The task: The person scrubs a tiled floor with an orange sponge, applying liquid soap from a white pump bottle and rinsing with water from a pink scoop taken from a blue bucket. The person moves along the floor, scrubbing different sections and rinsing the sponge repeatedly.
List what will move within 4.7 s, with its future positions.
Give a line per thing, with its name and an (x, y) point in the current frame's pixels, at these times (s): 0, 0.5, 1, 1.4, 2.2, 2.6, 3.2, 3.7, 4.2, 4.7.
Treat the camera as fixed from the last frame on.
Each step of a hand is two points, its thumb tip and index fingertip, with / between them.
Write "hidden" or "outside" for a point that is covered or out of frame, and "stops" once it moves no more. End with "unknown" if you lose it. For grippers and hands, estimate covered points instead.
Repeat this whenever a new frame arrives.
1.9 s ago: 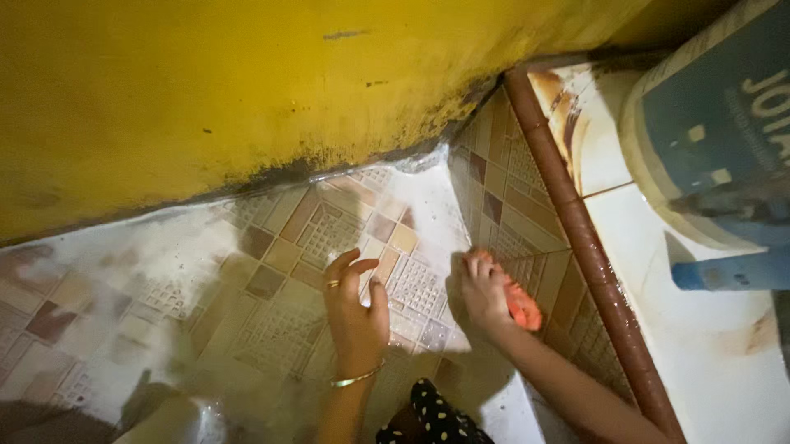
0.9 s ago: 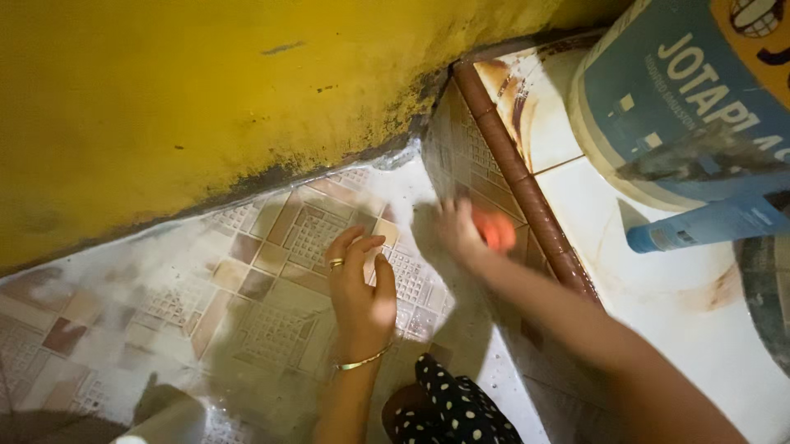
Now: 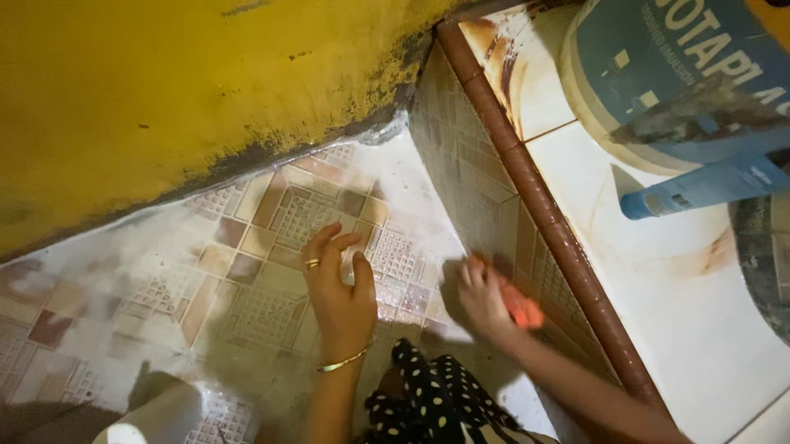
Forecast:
orange scrub brush: (509, 296) (504, 297) (533, 323) (537, 311) (429, 260) (420, 285) (400, 247) (357, 219) (290, 229) (110, 365)
left hand: (359, 257)/(358, 238) (372, 272)/(371, 253) (387, 280)/(387, 261) (390, 282)/(391, 262) (369, 294)/(368, 279) (347, 301)/(345, 284) (336, 308)/(333, 290) (265, 334)/(262, 319) (163, 367)/(153, 350) outside
right hand: (455, 284)/(457, 262) (460, 297)/(460, 277) (495, 308)/(477, 285) (492, 307)/(489, 283) (422, 277)/(425, 244) (412, 299)/(406, 272) (395, 263)/(390, 241) (349, 238)/(347, 207) (270, 256)/(260, 227) (106, 357)/(80, 343)

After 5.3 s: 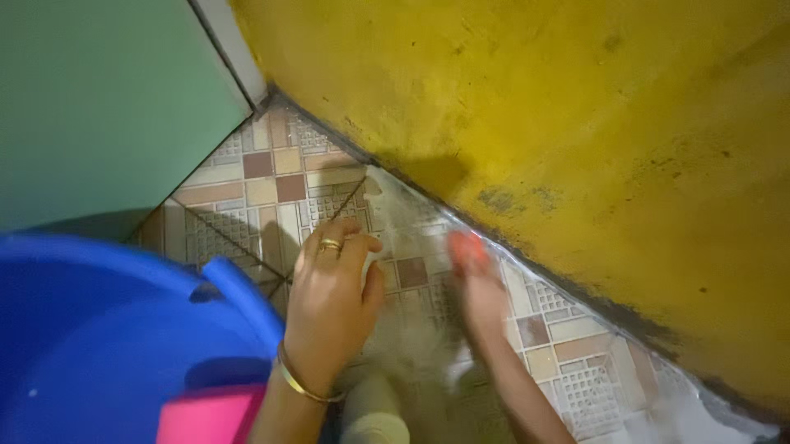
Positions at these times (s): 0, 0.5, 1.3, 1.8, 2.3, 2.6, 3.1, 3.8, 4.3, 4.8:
orange scrub brush: (469, 258) (419, 234) (594, 338) (545, 309) (385, 349) (397, 332) (412, 310) (431, 281) (473, 311) (445, 425)
white pump bottle: (373, 416) (373, 416) (373, 416) (373, 416) (373, 416) (373, 416) (373, 416) (373, 416) outside (399, 443)
left hand: (374, 267)/(372, 244) (372, 265)/(370, 244) (386, 285)/(389, 268) (395, 292)/(404, 276) (383, 292)/(386, 274) (386, 292)/(389, 276) (390, 300)/(390, 281) (390, 295)/(390, 273) outside/(411, 420) outside
right hand: (455, 267)/(470, 244) (423, 254)/(425, 224) (559, 337)/(603, 315) (510, 297)/(518, 287) (390, 347)/(380, 320) (406, 294)/(404, 267) (394, 312)/(397, 285) (426, 306)/(443, 286) (462, 340)/(471, 315) (455, 438)/(459, 398)

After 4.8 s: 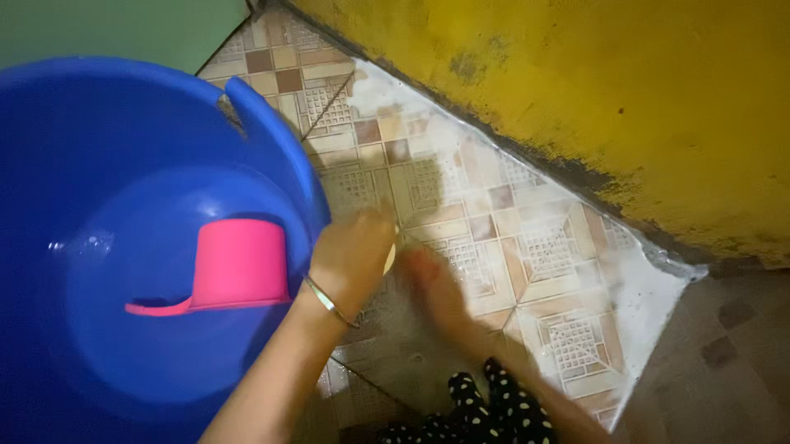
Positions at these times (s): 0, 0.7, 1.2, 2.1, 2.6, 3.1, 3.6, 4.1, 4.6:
orange scrub brush: (422, 270) (524, 258) (453, 302) (462, 321) (446, 326) (523, 399) (531, 407) (540, 429) outside
white pump bottle: (383, 258) (401, 232) (408, 310) (442, 265) (399, 263) (381, 283) (341, 297) stops
left hand: (381, 240)/(383, 238) (394, 242)/(397, 238) (410, 304)/(415, 293) (426, 334)/(430, 291) (413, 304)/(412, 273) (397, 332)/(398, 312) (440, 400)/(441, 358) (498, 421)/(516, 396) (518, 438)/(532, 410)
right hand: (430, 279)/(434, 249) (498, 277)/(499, 253) (446, 320)/(454, 278) (456, 373)/(461, 335) (429, 322)/(449, 302) (500, 392)/(524, 379) (510, 385)/(529, 385) (511, 409)/(534, 402) outside/(564, 440)

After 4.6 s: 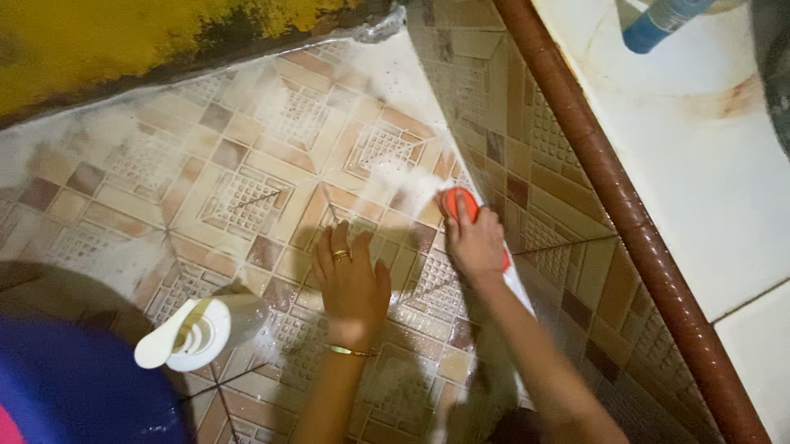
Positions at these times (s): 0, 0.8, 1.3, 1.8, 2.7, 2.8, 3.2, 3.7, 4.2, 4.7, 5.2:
orange scrub brush: (473, 227) (524, 298) (442, 319) (429, 322) (508, 199) (522, 201) (526, 173) (536, 167) (560, 161) (585, 182) (581, 208)
left hand: (381, 262)/(364, 232) (425, 265)/(414, 239) (407, 258)/(398, 232) (404, 262)/(391, 235) (463, 271)/(454, 242) (462, 271)/(453, 242) (460, 265)/(450, 238) (468, 266)/(460, 239) (471, 269)/(462, 240) (468, 275)/(458, 248) (460, 281)/(451, 254)
right hand: (445, 229)/(450, 217) (495, 282)/(506, 256) (409, 263)/(411, 248) (401, 309)/(393, 281) (474, 206)/(484, 180) (484, 212)/(490, 179) (488, 182)/(495, 142) (505, 166)/(506, 129) (532, 155)/(526, 111) (557, 174)/(554, 133) (566, 216)/(548, 175)

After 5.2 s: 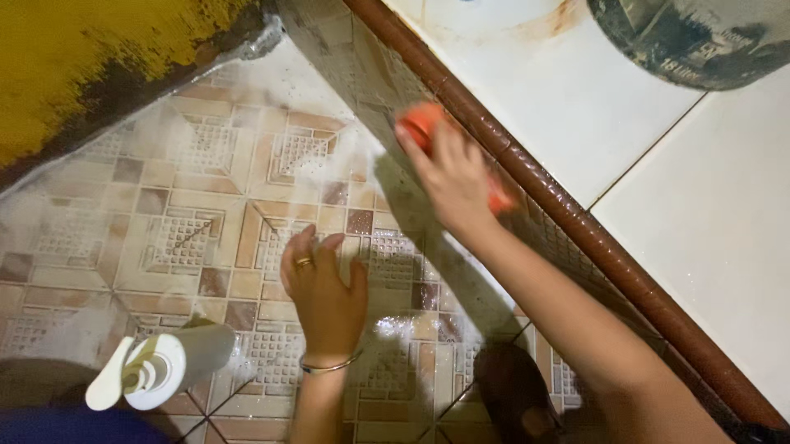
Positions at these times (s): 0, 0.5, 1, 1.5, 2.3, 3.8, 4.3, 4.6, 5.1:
orange scrub brush: (454, 158) (441, 152) (444, 185) (437, 189) (495, 235) (421, 204) (400, 246) (367, 249) (323, 254)
left hand: (356, 259)/(338, 237) (367, 265)/(349, 242) (364, 267)/(348, 243) (372, 266)/(355, 242) (387, 258)/(373, 237) (383, 254)/(367, 232) (361, 270)/(346, 248) (326, 288)/(308, 268) (268, 322)/(249, 306)
right hand: (447, 169)/(412, 135) (429, 162)/(395, 128) (431, 200)/(404, 167) (429, 210)/(402, 175) (471, 238)/(450, 211) (396, 211)/(386, 193) (389, 268)/(373, 239) (347, 270)/(340, 257) (321, 269)/(314, 257)

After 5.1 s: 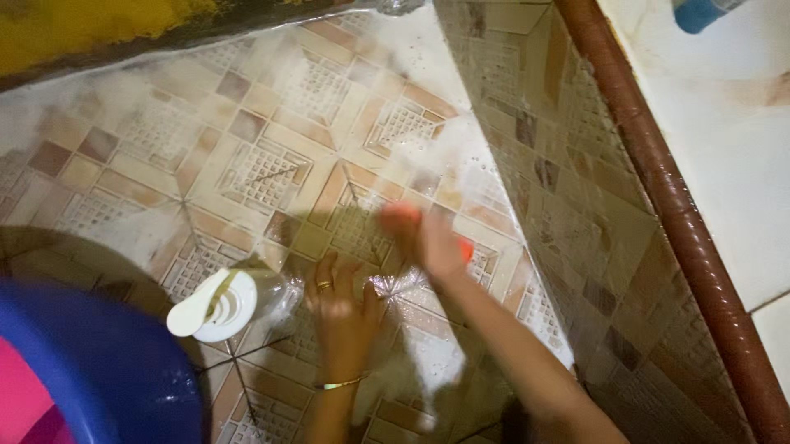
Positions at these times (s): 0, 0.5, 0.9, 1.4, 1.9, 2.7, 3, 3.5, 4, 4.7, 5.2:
orange scrub brush: (425, 234) (405, 221) (390, 298) (389, 319) (364, 309) stops
pink water scoop: (25, 397) (25, 397) (25, 397) (25, 397) (42, 351) outside (72, 348) outside (66, 67) outside outside
left hand: (369, 284)/(358, 263) (343, 297)/(328, 276) (324, 304)/(313, 286) (250, 356)/(227, 338) (50, 403)/(12, 407) (20, 398)/(7, 408) (87, 378)/(88, 393) outside (76, 187)/(88, 223) (361, 10)/outside (174, 70)/(200, 106)
right hand: (407, 246)/(401, 232) (379, 237)/(371, 232) (363, 286)/(371, 289) (327, 304)/(327, 308) (167, 332)/(152, 320) (146, 265)/(136, 254) (199, 212)/(188, 203) (164, 132)/(150, 141) (281, 88)/(280, 93) (393, 7)/(393, 10) (236, 72)/(208, 99)

